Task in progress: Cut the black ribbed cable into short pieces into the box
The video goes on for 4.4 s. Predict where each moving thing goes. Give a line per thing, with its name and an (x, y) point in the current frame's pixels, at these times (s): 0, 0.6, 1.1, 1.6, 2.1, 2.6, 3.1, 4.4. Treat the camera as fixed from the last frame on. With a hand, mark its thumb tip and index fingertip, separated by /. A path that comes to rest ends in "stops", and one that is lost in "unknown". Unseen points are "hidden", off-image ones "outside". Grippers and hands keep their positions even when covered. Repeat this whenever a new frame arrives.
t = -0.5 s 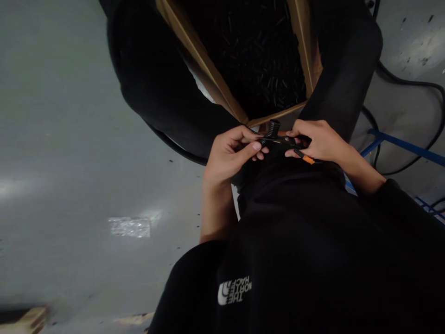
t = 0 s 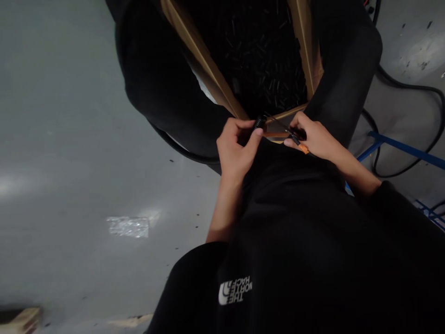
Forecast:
black ribbed cable: (259, 124) (261, 124) (268, 133) (259, 129) (240, 124) (236, 119) (255, 121) (249, 130)
black and orange scissors: (290, 133) (286, 139) (289, 141) (285, 133) (284, 134) (289, 131) (285, 132) (279, 133)
left hand: (262, 128)/(253, 126) (256, 123)/(258, 121) (266, 140)/(255, 143) (267, 130)/(255, 132) (243, 126)/(238, 122) (241, 126)/(236, 123) (259, 127)/(249, 124) (256, 129)/(251, 127)
right hand: (284, 143)/(289, 131) (285, 148)/(284, 136) (280, 151)/(283, 132) (277, 146)/(282, 130) (281, 145)/(285, 131) (286, 143)/(286, 129) (279, 143)/(283, 129) (273, 143)/(280, 132)

